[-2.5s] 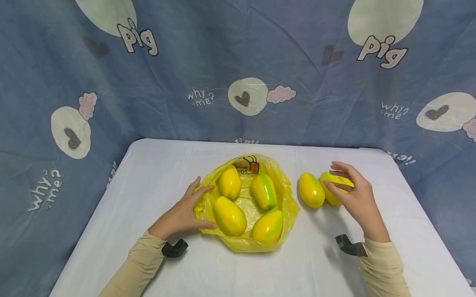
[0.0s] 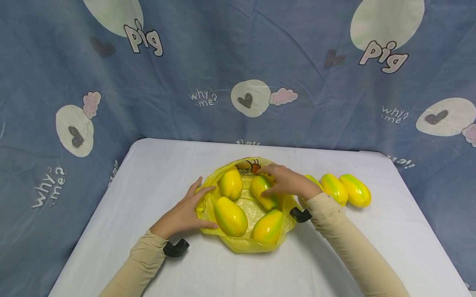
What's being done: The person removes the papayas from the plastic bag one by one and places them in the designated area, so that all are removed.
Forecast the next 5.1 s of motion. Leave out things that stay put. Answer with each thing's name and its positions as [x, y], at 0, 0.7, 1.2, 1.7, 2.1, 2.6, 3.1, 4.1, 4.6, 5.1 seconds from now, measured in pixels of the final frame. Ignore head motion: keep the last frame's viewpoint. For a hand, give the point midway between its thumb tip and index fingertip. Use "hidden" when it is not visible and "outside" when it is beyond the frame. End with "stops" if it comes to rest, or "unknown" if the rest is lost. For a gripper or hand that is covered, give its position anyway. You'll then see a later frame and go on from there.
ridged yellow papaya with green stripe: [264, 193] [262, 192] [262, 191] [260, 186] [265, 177] [281, 173] [294, 174] [334, 170] [359, 167] [379, 175]
right hand: [252, 183] [248, 185] [247, 184] [248, 178] [253, 170] [274, 165] [289, 168] [329, 165] [355, 163] [375, 169]

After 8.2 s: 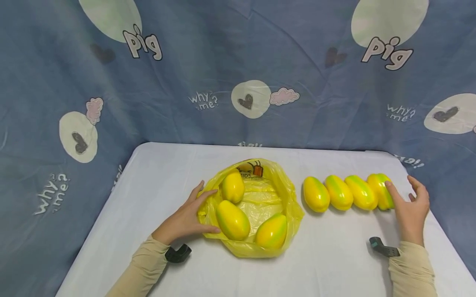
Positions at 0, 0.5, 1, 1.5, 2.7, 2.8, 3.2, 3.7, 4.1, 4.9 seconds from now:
right hand: [389, 178] [366, 168] [342, 172] [326, 175] [271, 172] [268, 171] [252, 171] [234, 175] [224, 181] [224, 178]

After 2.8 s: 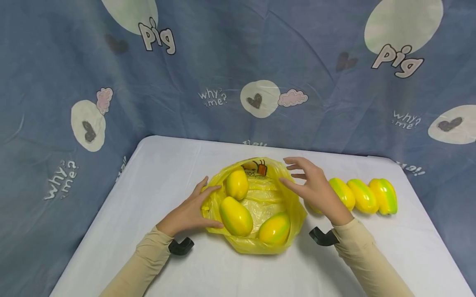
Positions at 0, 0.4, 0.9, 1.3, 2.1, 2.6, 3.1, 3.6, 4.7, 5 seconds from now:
yellow papaya with green stripe: [237, 184] [237, 184] [237, 184] [237, 184] [243, 182] [244, 183] [244, 184] [244, 183] [254, 181] [261, 181]
right hand: [274, 170] [258, 170] [240, 173] [229, 178] [229, 175] [229, 176] [230, 177] [230, 177] [241, 175] [250, 175]

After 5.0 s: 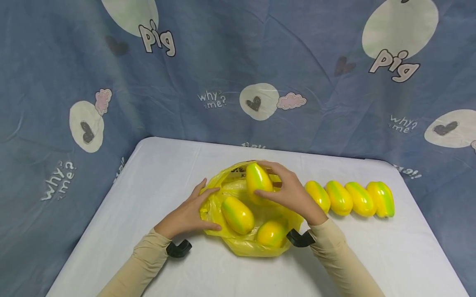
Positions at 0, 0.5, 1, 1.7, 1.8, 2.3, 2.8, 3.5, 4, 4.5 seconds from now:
yellow papaya with green stripe: [260, 183] [275, 189] [290, 198] [309, 216] [311, 219] [319, 228] [325, 237] [328, 237] stops
right hand: [249, 177] [267, 183] [282, 191] [303, 207] [304, 209] [311, 219] [316, 225] [320, 223] stops

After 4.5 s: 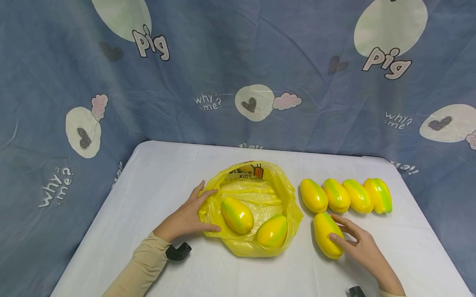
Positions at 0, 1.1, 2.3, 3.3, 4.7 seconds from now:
right hand: [321, 221] [332, 211] [299, 189] [259, 188] [224, 206]

